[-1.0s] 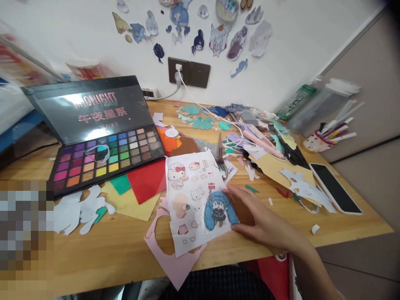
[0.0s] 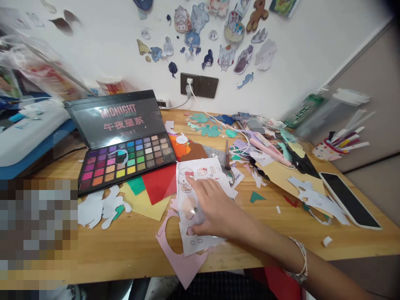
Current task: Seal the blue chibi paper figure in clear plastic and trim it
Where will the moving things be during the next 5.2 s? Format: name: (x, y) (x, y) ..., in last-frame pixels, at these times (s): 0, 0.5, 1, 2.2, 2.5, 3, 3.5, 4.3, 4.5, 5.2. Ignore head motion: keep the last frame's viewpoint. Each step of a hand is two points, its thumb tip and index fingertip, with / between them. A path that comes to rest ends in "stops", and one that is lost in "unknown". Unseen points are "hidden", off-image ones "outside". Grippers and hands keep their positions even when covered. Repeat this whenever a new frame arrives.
blue chibi paper figure: hidden hidden (226, 216) (230, 215) (232, 217) (228, 216) (226, 214) (227, 215) (229, 214) (232, 164)
clear plastic sleeve: (199, 213) (199, 212) (224, 219) (230, 221) (231, 225) (227, 220) (226, 217) (229, 218) (231, 216) (234, 163)
right hand: (191, 233)/(187, 177) (193, 230)/(182, 179) (244, 241)/(228, 191) (230, 237)/(266, 194) (240, 258)/(258, 193) (241, 239)/(240, 186) (237, 237)/(232, 187) (236, 209)/(241, 198) (239, 209)/(245, 196) (247, 162)/(238, 156)

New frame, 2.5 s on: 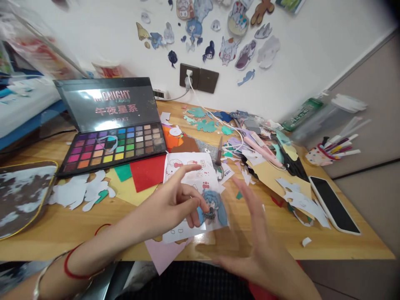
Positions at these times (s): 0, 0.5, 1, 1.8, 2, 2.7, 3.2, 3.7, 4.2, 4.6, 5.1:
blue chibi paper figure: (212, 209) (210, 209) (209, 207) (211, 209) (212, 207) (219, 158) (218, 163) (222, 172) (217, 176) stops
clear plastic sleeve: (211, 217) (209, 213) (208, 210) (212, 212) (213, 209) (220, 157) (219, 161) (221, 170) (217, 173) stops
left hand: (204, 197)/(201, 170) (195, 192)/(198, 166) (189, 207)/(196, 180) (199, 220)/(211, 186) (200, 212)/(202, 174) (221, 150)/(219, 158) (220, 158)/(219, 162) (221, 160)/(224, 165) (204, 149)/(228, 162) (205, 151)/(228, 163) (200, 150)/(224, 164)
right hand: (215, 249)/(238, 187) (221, 232)/(225, 180) (218, 231)/(218, 182) (220, 203)/(226, 194) (222, 203)/(230, 192) (235, 158)/(228, 151) (219, 180)/(237, 139) (215, 185)/(227, 144) (210, 193)/(222, 148) (211, 193)/(223, 148) (211, 198)/(221, 150)

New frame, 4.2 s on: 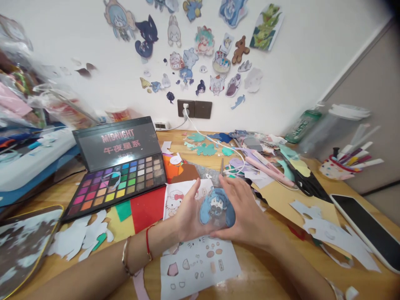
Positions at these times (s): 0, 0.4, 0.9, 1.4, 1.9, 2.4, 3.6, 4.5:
blue chibi paper figure: (217, 209) (217, 208) (217, 208) (216, 209) (213, 200) (215, 201) (214, 196) (217, 197)
clear plastic sleeve: (217, 206) (217, 205) (217, 206) (215, 207) (215, 199) (217, 201) (214, 194) (216, 195)
left hand: (202, 178)/(229, 190) (203, 180)/(228, 190) (199, 179)/(226, 192) (218, 199)/(225, 198) (216, 194)/(226, 183) (220, 197)/(226, 193) (208, 182)/(221, 189) (214, 193)/(223, 186)
right hand: (213, 229)/(219, 177) (214, 229)/(220, 177) (214, 235)/(218, 178) (214, 239)/(214, 182) (228, 191)/(225, 191) (229, 191)/(224, 191) (269, 173)/(274, 175) (216, 216)/(220, 174)

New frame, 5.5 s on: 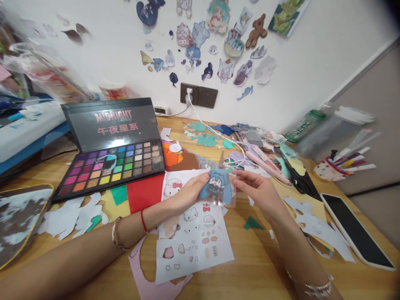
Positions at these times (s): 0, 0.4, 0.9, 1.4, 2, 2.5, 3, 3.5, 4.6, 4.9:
blue chibi paper figure: (216, 186) (217, 188) (216, 188) (217, 188) (219, 186) (230, 163) (226, 157) (220, 153) stops
clear plastic sleeve: (218, 185) (219, 187) (219, 187) (219, 187) (221, 185) (232, 164) (229, 156) (221, 153) stops
pink corded heat sealer: (266, 163) (266, 163) (266, 163) (266, 163) (266, 163) (261, 158) (257, 151) (250, 137) (239, 135) (241, 132)
left hand: (212, 174)/(224, 180) (212, 176)/(225, 181) (211, 175)/(226, 180) (212, 176)/(227, 180) (220, 176)/(225, 182) (229, 152)/(233, 166) (224, 146)/(229, 158) (219, 143)/(221, 156) (222, 143)/(222, 159) (219, 141)/(221, 155)
right hand: (233, 180)/(231, 171) (233, 178)/(231, 176) (233, 178)/(230, 176) (231, 182)/(229, 179) (240, 174)/(234, 174) (269, 170)/(267, 165) unknown

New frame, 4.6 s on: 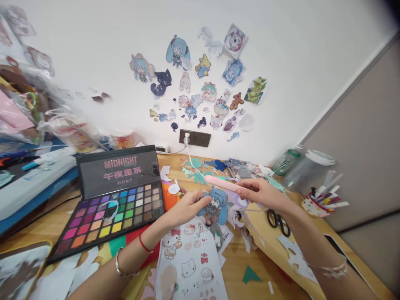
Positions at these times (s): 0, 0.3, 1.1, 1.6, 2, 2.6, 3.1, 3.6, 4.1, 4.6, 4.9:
blue chibi paper figure: (214, 206) (213, 205) (207, 188) (204, 184) (203, 184) (203, 186) (206, 204) (200, 218) (199, 217) stops
clear plastic sleeve: (215, 207) (214, 206) (208, 188) (206, 185) (206, 185) (205, 186) (208, 205) (202, 219) stops
pink corded heat sealer: (229, 186) (230, 184) (305, 157) (230, 182) (226, 182) (222, 181) (225, 199) (218, 213) (216, 216) (219, 213) (219, 213)
left hand: (215, 197)/(216, 209) (213, 195)/(215, 206) (201, 183)/(205, 192) (198, 178)/(206, 183) (197, 180)/(205, 181) (197, 180)/(204, 180) (203, 197)/(206, 204) (189, 207)/(191, 221) (188, 207)/(185, 225) (189, 204)/(194, 204) (188, 204)/(194, 202)
right hand: (236, 189)/(233, 194) (238, 188)/(239, 195) (304, 166)/(289, 161) (232, 184)/(229, 192) (228, 183)/(226, 195) (224, 184)/(220, 193) (227, 202)/(225, 212) (219, 215)/(218, 226) (217, 217)/(219, 229) (219, 215)/(221, 226) (220, 216)/(221, 225)

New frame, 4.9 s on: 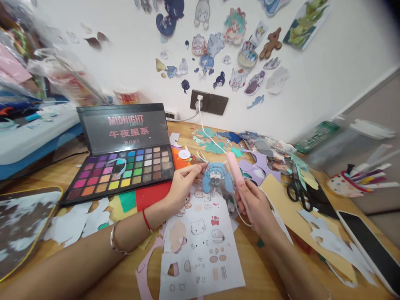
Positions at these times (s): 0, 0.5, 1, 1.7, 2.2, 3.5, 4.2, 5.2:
pink corded heat sealer: (238, 179) (238, 181) (240, 180) (243, 178) (242, 178) (246, 176) (245, 177) (244, 178)
left hand: (202, 166)/(208, 166) (203, 168)/(207, 166) (207, 170)/(209, 164) (209, 174)/(209, 174) stops
right hand: (238, 181)/(238, 191) (238, 180)/(238, 191) (240, 180)/(238, 188) (243, 179)/(241, 187) (242, 179)/(241, 189) (248, 177)/(242, 184) (245, 179)/(241, 187) (246, 179)/(240, 188)

